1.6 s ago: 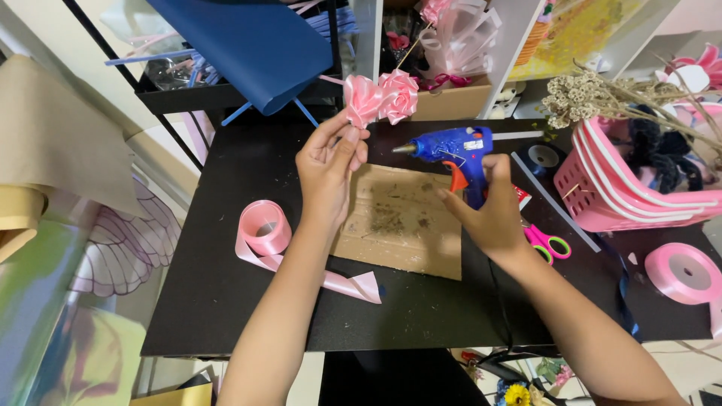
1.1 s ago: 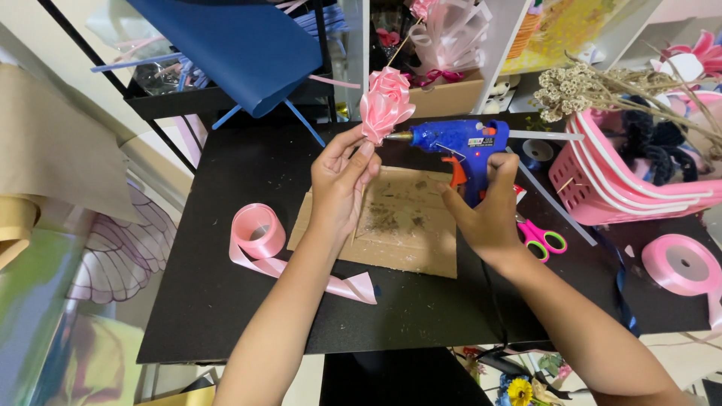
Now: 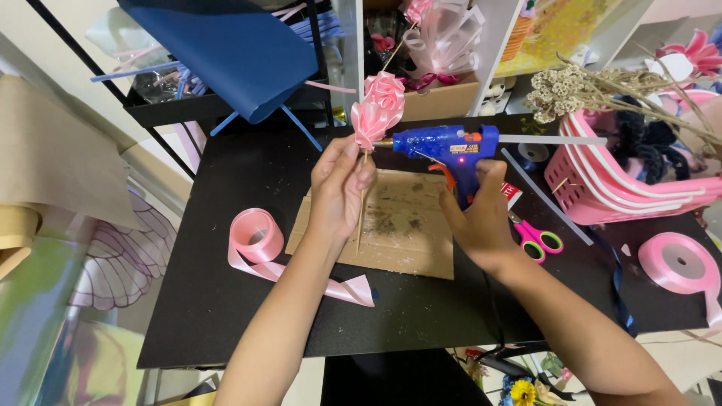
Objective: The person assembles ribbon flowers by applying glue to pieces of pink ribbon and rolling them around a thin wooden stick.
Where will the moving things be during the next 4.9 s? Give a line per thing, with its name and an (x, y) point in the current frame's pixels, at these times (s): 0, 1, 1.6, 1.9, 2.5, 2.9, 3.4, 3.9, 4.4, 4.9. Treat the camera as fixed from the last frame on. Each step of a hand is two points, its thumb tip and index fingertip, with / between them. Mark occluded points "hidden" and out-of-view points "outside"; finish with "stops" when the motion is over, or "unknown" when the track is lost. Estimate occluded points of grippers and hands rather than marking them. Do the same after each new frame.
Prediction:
pink ribbon flower on wooden stick: (369, 124) (347, 133) (336, 127) (335, 126) (372, 126) (400, 138) (385, 129) (395, 160) (404, 191) (401, 208)
blue hot glue gun: (451, 148) (445, 148) (416, 198) (416, 199) (426, 199) stops
left hand: (355, 146)/(363, 139) (346, 148)/(339, 149) (336, 142)/(331, 142) (335, 142)/(328, 141) (321, 140)/(356, 142) (360, 170)/(386, 153) (363, 161)/(367, 146) (377, 167)/(382, 163) (382, 187)/(398, 176) (386, 216)/(410, 190)
right hand: (444, 188)/(473, 171) (434, 195)/(469, 167) (418, 227)/(439, 200) (418, 224)/(442, 203) (437, 184)/(444, 161) (376, 203)/(378, 162) (390, 204)/(389, 202) (432, 186)/(436, 189) (395, 238)/(401, 212) (388, 249)/(389, 250)

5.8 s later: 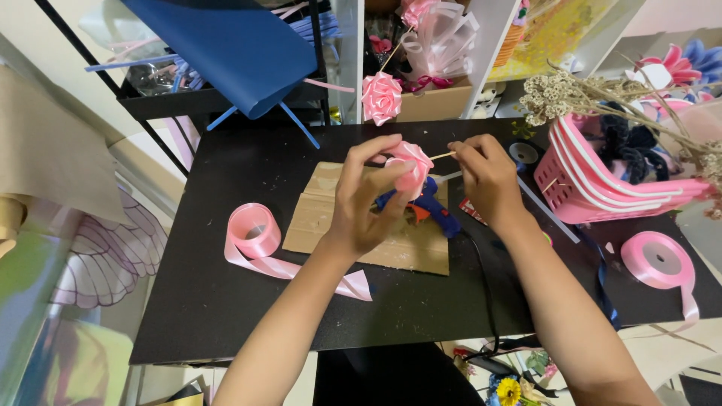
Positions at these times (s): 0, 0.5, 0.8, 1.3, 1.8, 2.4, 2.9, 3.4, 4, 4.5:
pink ribbon flower on wooden stick: (410, 167) (403, 169) (405, 167) (411, 167) (430, 181) (425, 166) (399, 165) (386, 162) (363, 151) (323, 140)
blue hot glue gun: (426, 201) (426, 201) (426, 201) (426, 201) (426, 201) (426, 201) (426, 201) (426, 201) (426, 201) (413, 195)
left hand: (410, 190)/(412, 164) (413, 185)/(412, 155) (412, 181)/(414, 153) (409, 181)/(405, 144) (440, 220)/(419, 143) (434, 202)/(405, 129) (408, 179)/(418, 142) (392, 170)/(402, 155) (369, 161)/(375, 141) (327, 142)/(315, 121)
right hand: (458, 148)/(451, 148) (456, 148)/(449, 148) (452, 149)/(446, 149) (445, 158)/(436, 157) (458, 146)/(452, 144) (451, 159)/(443, 164) (453, 163)/(449, 170) (454, 167)/(457, 176) (451, 161)/(449, 141) (406, 218)/(433, 194)

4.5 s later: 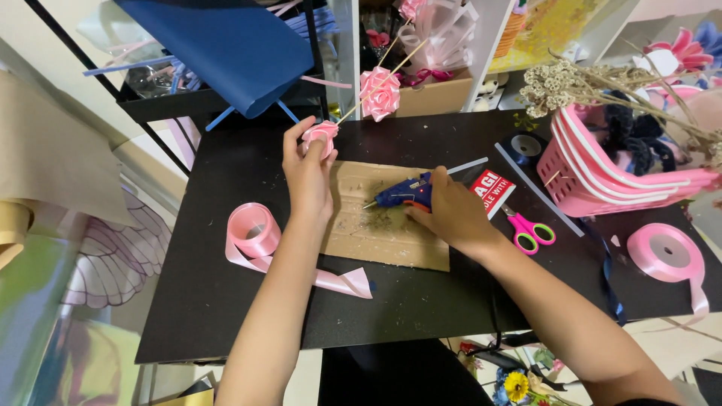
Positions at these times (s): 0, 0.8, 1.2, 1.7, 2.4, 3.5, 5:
pink ribbon flower on wooden stick: (320, 138) (321, 137) (343, 140) (360, 148) (362, 148) (368, 141) (398, 168)
blue hot glue gun: (411, 192) (434, 160) (448, 136) (443, 138) (440, 137) (418, 189) (418, 189)
brown cardboard sheet: (377, 215) (387, 203) stops
left hand: (323, 139)/(312, 117) (330, 140)/(311, 124) (353, 148)/(333, 126) (372, 157)/(358, 138) (374, 157)/(359, 138) (377, 152)/(367, 132) (402, 173)/(407, 152)
right hand: (406, 214)/(434, 190) (438, 188)/(459, 158) (431, 172)/(476, 149) (436, 172)/(473, 149) (439, 170)/(469, 153) (432, 170)/(441, 142) (423, 179)/(420, 180)

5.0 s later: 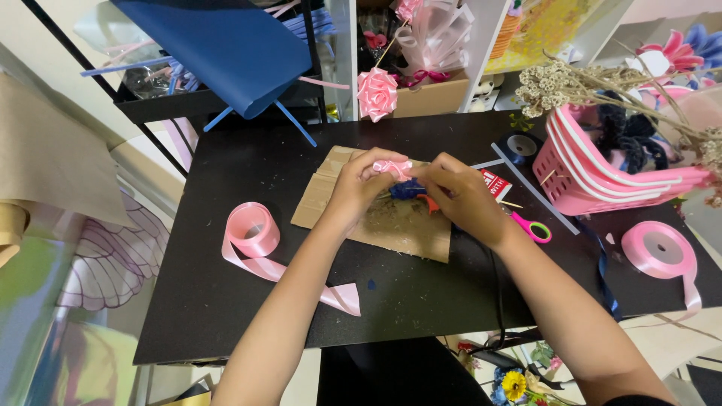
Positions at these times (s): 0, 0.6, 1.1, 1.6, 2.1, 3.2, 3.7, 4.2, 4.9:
pink ribbon flower on wooden stick: (394, 169) (394, 169) (394, 168) (397, 159) (406, 152) (394, 191) (381, 160) (384, 163) (380, 149)
left hand: (398, 174)/(402, 154) (398, 177)/(403, 156) (398, 178)/(401, 154) (399, 170)/(393, 131) (393, 162)/(364, 116) (410, 173)/(406, 179) (378, 153)/(382, 157) (367, 147)/(379, 154) (354, 141)/(366, 153)
right hand: (418, 180)/(415, 181) (419, 180)/(412, 184) (421, 182)/(409, 179) (423, 180)/(425, 174) (427, 173)/(441, 158) (427, 177)/(427, 170) (434, 171)/(427, 168) (430, 177)/(428, 184) (419, 185)/(424, 180)

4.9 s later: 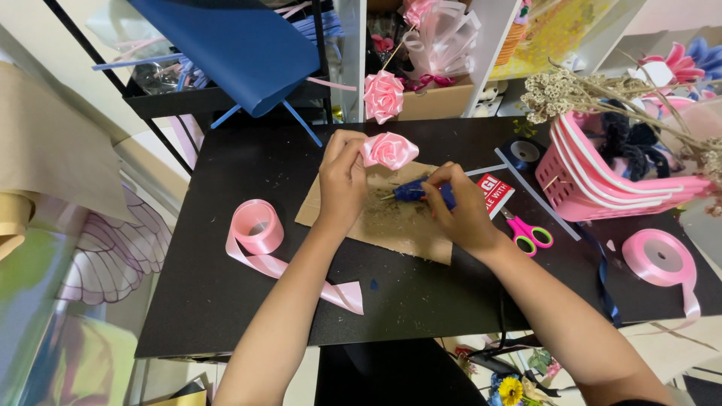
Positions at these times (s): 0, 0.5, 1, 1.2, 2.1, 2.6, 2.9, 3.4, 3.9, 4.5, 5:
pink ribbon flower on wooden stick: (388, 151) (392, 157) (380, 158) (372, 159) (347, 158) stops
small pink ribbon roll with loose tail: (257, 227) (257, 227) (257, 227) (257, 227) (257, 227) (257, 227) (257, 227) (257, 227) (250, 248) (246, 251) (251, 254)
red fragile label card: (494, 193) (494, 193) (494, 193) (494, 193) (494, 193) (494, 193) (494, 193) (494, 193) (494, 193) (482, 196) (396, 286)
left hand: (363, 142)/(374, 155) (370, 144)/(378, 153) (355, 158)/(363, 160) (347, 162)/(355, 162) (325, 158)/(327, 148) (363, 148)/(367, 140) (353, 139)/(366, 145) (294, 222)/(288, 236) (322, 279)/(326, 285) (316, 253)/(299, 256) (368, 259)/(352, 240)
right hand: (424, 188)/(430, 183) (422, 187)/(423, 172) (424, 186)/(423, 170) (422, 186)/(422, 170) (427, 179)/(426, 165) (426, 177)/(423, 166) (424, 177)/(421, 166) (420, 179)/(418, 168) (511, 155)/(506, 153) (477, 213)/(503, 182) (412, 281)/(417, 259)

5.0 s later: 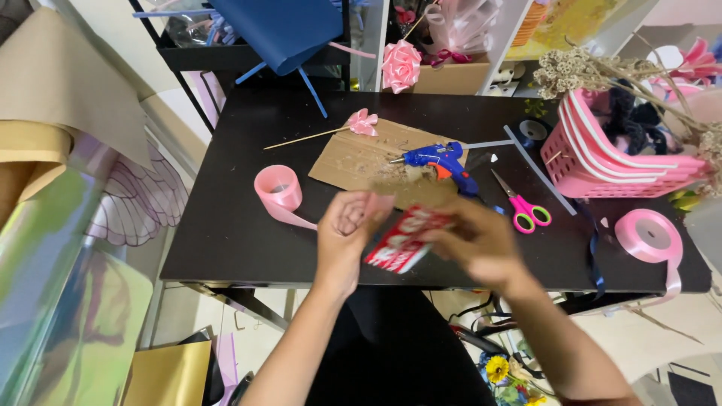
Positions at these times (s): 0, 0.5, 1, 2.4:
red fragile label card: (406, 239) (385, 251) (388, 236) (367, 145)
left hand: (381, 213)/(367, 194) (386, 238)/(377, 229) (384, 232)/(379, 226) (359, 124)/(366, 114)
right hand: (421, 235)/(428, 215) (394, 247)/(396, 232) (399, 226)/(404, 218) (385, 214)/(380, 181)

